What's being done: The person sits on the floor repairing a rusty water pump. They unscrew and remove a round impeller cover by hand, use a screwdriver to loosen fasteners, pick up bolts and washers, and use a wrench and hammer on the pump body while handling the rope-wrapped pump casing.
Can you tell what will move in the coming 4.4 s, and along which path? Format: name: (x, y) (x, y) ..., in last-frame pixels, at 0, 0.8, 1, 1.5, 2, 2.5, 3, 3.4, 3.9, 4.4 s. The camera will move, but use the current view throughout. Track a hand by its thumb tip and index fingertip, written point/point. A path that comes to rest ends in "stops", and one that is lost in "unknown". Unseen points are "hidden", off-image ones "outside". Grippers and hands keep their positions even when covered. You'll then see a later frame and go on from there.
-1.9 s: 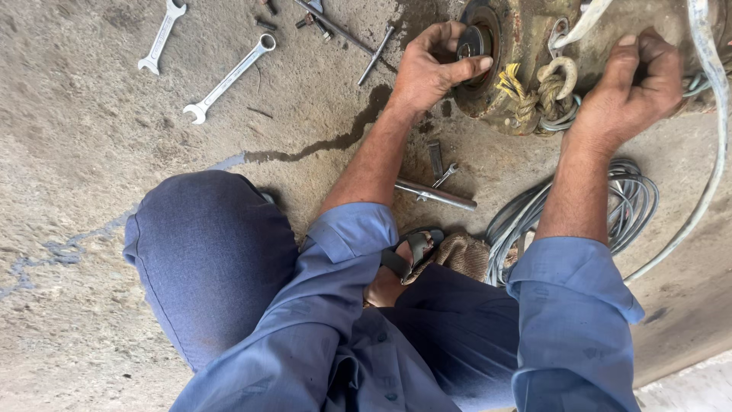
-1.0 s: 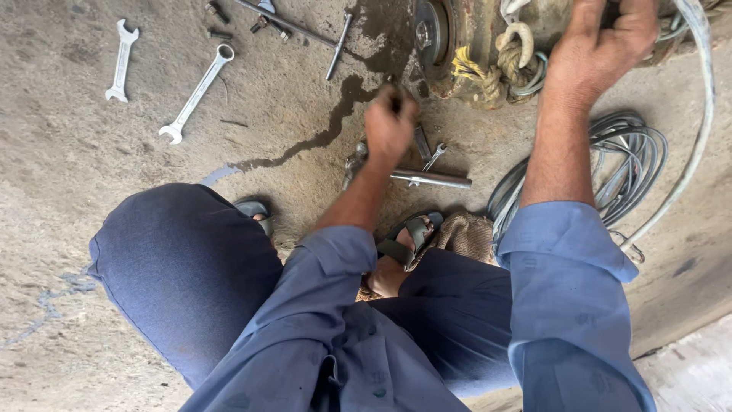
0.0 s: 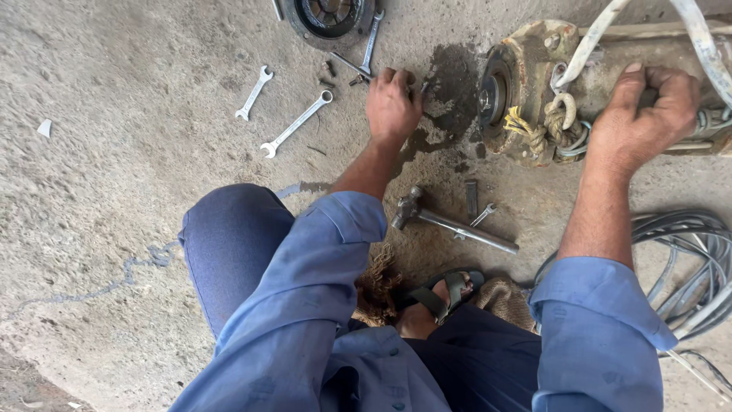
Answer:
round black pump shaft disc: (489, 98) (489, 98) (489, 98) (492, 96) (491, 101) (475, 111) (471, 113) (486, 102) (490, 102) (493, 100)
T-handle socket wrench: (373, 77) (384, 104) (378, 97) stops
left hand: (420, 88)/(408, 78) (376, 77)/(372, 53) (423, 80)/(415, 68) (501, 84)/(470, 85) (497, 84)/(481, 95) (482, 85)/(470, 85) (460, 82)/(459, 92) (478, 93)/(477, 93) (483, 97)/(480, 94) (488, 82)/(482, 100)
right hand: (637, 84)/(639, 82) (636, 80)/(636, 80) (639, 74)/(636, 80) (643, 73)/(639, 85) (630, 76)/(630, 87) (611, 77)/(616, 86) (615, 74)/(625, 76) (635, 63)/(627, 77) (640, 74)/(634, 86) (647, 75)/(643, 90)

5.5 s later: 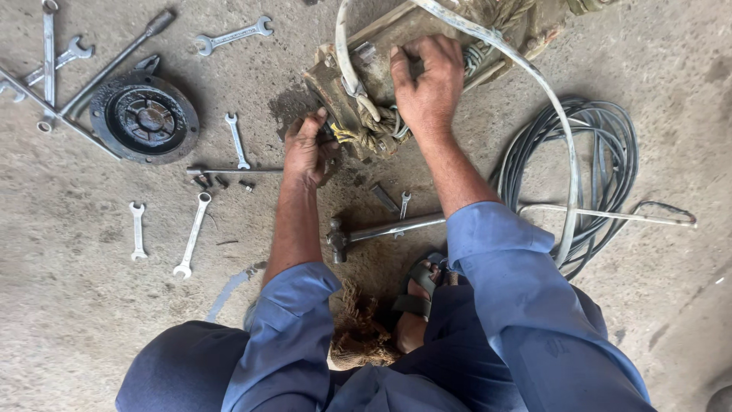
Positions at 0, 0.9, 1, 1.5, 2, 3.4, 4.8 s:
left hand: (324, 112)/(315, 115) (216, 110)/(266, 90) (223, 104)/(278, 77) (203, 358)/(228, 336) outside unknown
right hand: (399, 50)/(407, 62) (392, 38)/(404, 50) (392, 38)/(402, 50) (433, 186)/(435, 160) outside unknown

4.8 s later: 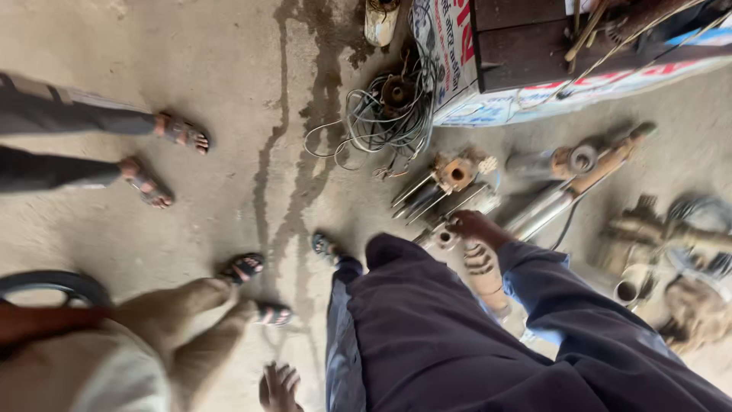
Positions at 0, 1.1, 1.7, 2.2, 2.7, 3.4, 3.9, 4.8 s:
green-handled screwdriver: hidden hidden hidden (463, 44) (451, 72) outside outside (255, 159)
left hand: (266, 363)/(275, 359) outside outside (439, 35)/(444, 44) (441, 72)/(444, 78) outside outside (287, 179)/(265, 186)
right hand: (444, 226)/(441, 216) outside outside outside unknown

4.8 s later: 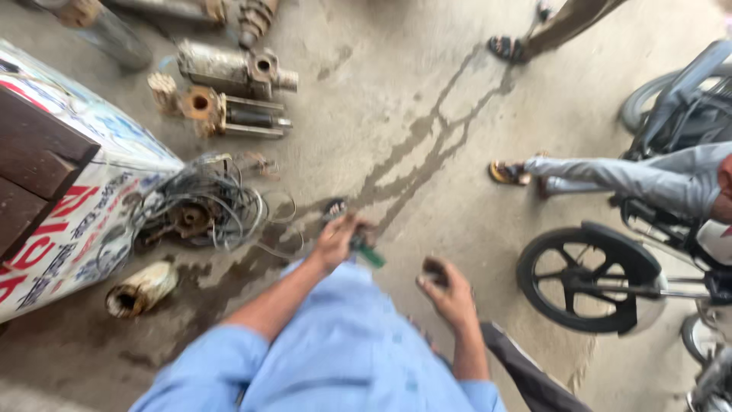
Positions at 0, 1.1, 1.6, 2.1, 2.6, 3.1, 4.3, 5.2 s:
green-handled screwdriver: (361, 248) outside outside outside outside outside outside outside
left hand: (353, 213)/(373, 225) (277, 94)/(288, 120) outside outside outside outside outside outside
right hand: (417, 275)/(426, 252) outside outside outside outside outside outside outside

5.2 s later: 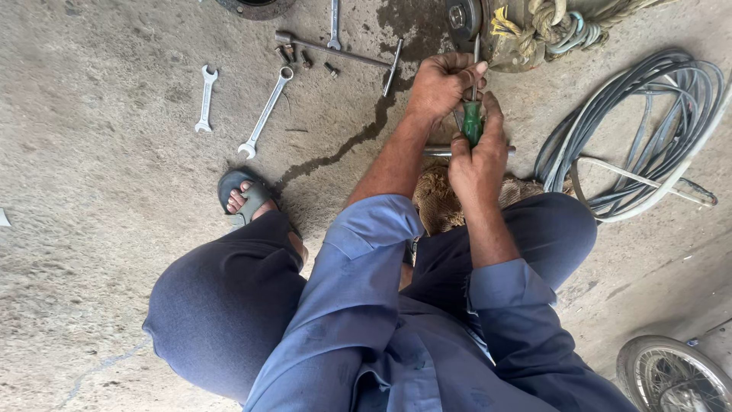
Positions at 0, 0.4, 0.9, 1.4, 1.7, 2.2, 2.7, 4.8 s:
green-handled screwdriver: (472, 103) (467, 96) (484, 99) (472, 98) (476, 99) (469, 97) (498, 97) outside
left hand: (484, 66)/(478, 66) (483, 57)/(477, 58) (490, 61)/(483, 62) (485, 53)/(479, 58) (441, 14)/(439, 15) (474, 2)/outside outside (467, 33)/outside
right hand: (461, 139)/(492, 96) (452, 138)/(481, 86) (474, 136)/(498, 94) (453, 134)/(481, 89) (459, 134)/(487, 91) (449, 129)/(480, 89) (495, 137)/(506, 87) outside

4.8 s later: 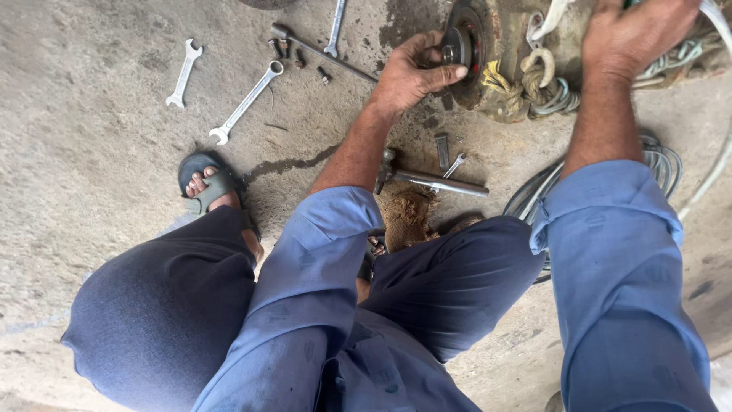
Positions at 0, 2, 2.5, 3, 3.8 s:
green-handled screwdriver: (631, 3) hidden outside outside outside
round black pump shaft disc: (457, 50) (459, 51) (459, 51) (459, 51) (445, 41)
left hand: (462, 72)/(444, 34) outside (694, 275)/(697, 256) (689, 242)/(702, 236) (457, 65)/(411, 24)

